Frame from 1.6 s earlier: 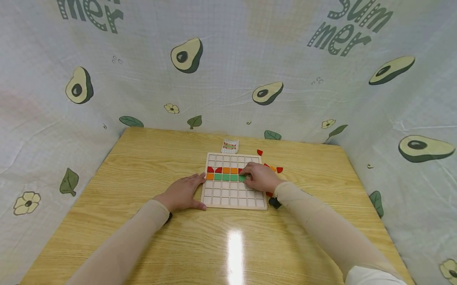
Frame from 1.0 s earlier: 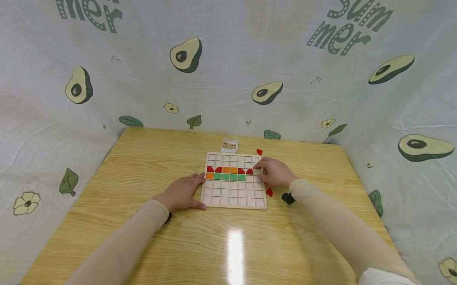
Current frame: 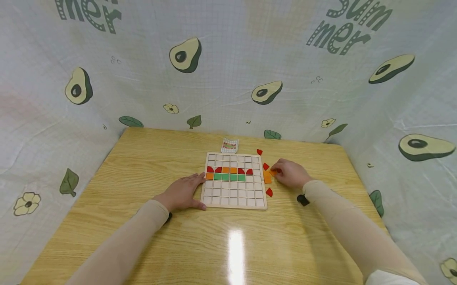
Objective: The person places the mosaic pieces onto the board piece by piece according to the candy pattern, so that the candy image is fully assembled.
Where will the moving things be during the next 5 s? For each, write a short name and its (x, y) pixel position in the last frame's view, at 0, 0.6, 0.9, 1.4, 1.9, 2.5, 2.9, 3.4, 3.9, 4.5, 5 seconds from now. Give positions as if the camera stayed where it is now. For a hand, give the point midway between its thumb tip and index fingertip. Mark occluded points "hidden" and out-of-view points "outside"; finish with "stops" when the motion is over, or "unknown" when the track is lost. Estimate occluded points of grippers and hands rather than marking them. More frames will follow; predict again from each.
orange square tile: (273, 173) (274, 177) (276, 178) (272, 175) (251, 178) stops
right hand: (276, 175) (276, 179) (279, 179) (274, 177) (253, 180) (252, 180) (251, 180) (271, 173) (280, 172) stops

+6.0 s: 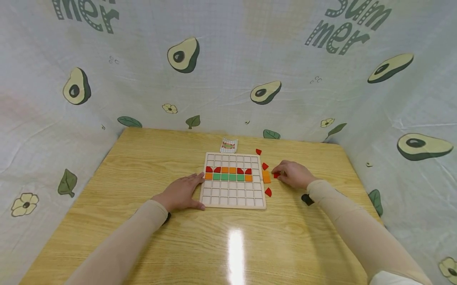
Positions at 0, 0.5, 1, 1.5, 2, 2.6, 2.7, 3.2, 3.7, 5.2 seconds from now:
red quarter-circle tile: (276, 175) (276, 176) (275, 175) (275, 175) (271, 172) (264, 173) (263, 173) (239, 172) (208, 184) (207, 183)
right hand: (278, 177) (277, 178) (277, 177) (277, 178) (273, 174) (265, 175) (264, 175) (240, 175) (208, 184) (264, 179)

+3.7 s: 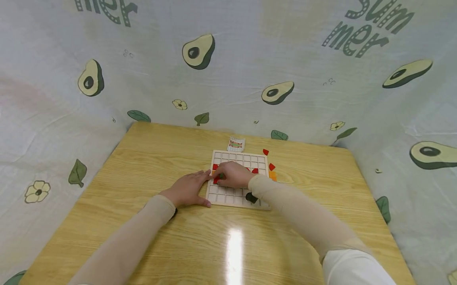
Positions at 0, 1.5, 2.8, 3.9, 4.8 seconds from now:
right hand: (216, 182) (272, 179) (281, 191) stops

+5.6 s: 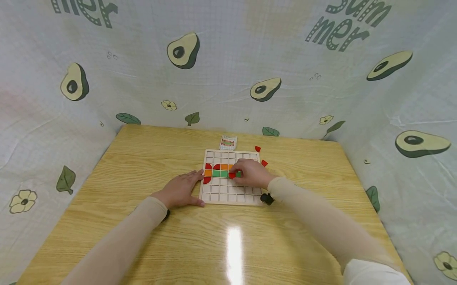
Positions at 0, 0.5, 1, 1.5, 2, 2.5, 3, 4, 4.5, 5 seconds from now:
red quarter-circle tile: (232, 176) (216, 180) stops
orange square tile: (266, 177) (266, 177) (266, 177) (266, 177) (266, 177) (266, 178) (268, 180) (269, 178) (239, 178) (224, 180)
right hand: (233, 179) (216, 183) (215, 183) (236, 178) (271, 175) (269, 179) (270, 181) (271, 180) (239, 180) (224, 183)

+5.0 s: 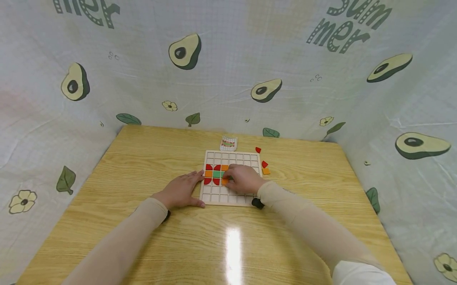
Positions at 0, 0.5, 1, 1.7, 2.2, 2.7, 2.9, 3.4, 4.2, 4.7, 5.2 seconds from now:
orange square tile: (266, 171) (266, 171) (266, 171) (266, 172) (268, 174) (268, 175) (268, 175) (267, 174) (233, 183) stops
right hand: (225, 184) (224, 184) (251, 175) (269, 175) (271, 176) (271, 177) (271, 177) (269, 177) (234, 185) stops

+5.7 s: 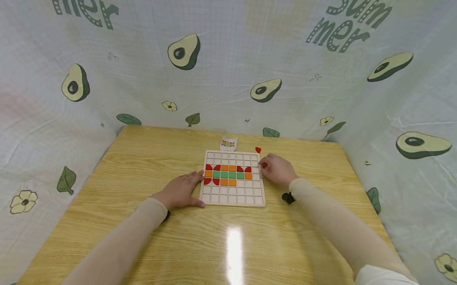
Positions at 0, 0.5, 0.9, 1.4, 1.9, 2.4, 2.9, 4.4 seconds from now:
red quarter-circle tile: (264, 165) (265, 164) (265, 168) (268, 171) (269, 174) (270, 175) (270, 176) (243, 180)
right hand: (262, 169) (266, 167) (268, 170) (270, 174) (272, 176) (269, 177) (270, 178) (242, 184)

